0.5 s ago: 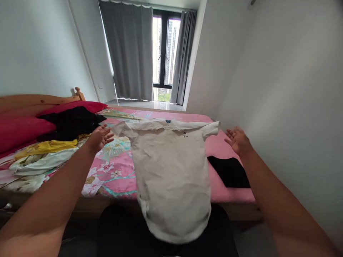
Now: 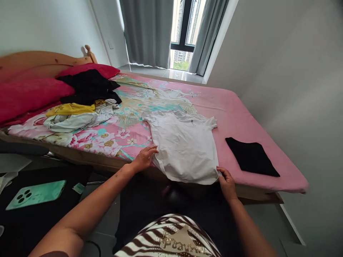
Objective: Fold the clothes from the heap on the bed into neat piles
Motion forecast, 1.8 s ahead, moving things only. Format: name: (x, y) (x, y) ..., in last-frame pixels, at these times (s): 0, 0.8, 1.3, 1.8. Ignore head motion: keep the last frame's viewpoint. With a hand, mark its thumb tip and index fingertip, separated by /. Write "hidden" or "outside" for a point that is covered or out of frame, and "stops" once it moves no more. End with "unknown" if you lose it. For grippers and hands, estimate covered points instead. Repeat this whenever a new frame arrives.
left hand: (151, 158)/(159, 153) (141, 156)/(138, 159) (134, 161)/(133, 159) (133, 172)/(139, 162)
right hand: (219, 176)/(217, 170) (235, 171)/(235, 176) (227, 192)/(224, 187) (244, 181)/(243, 174)

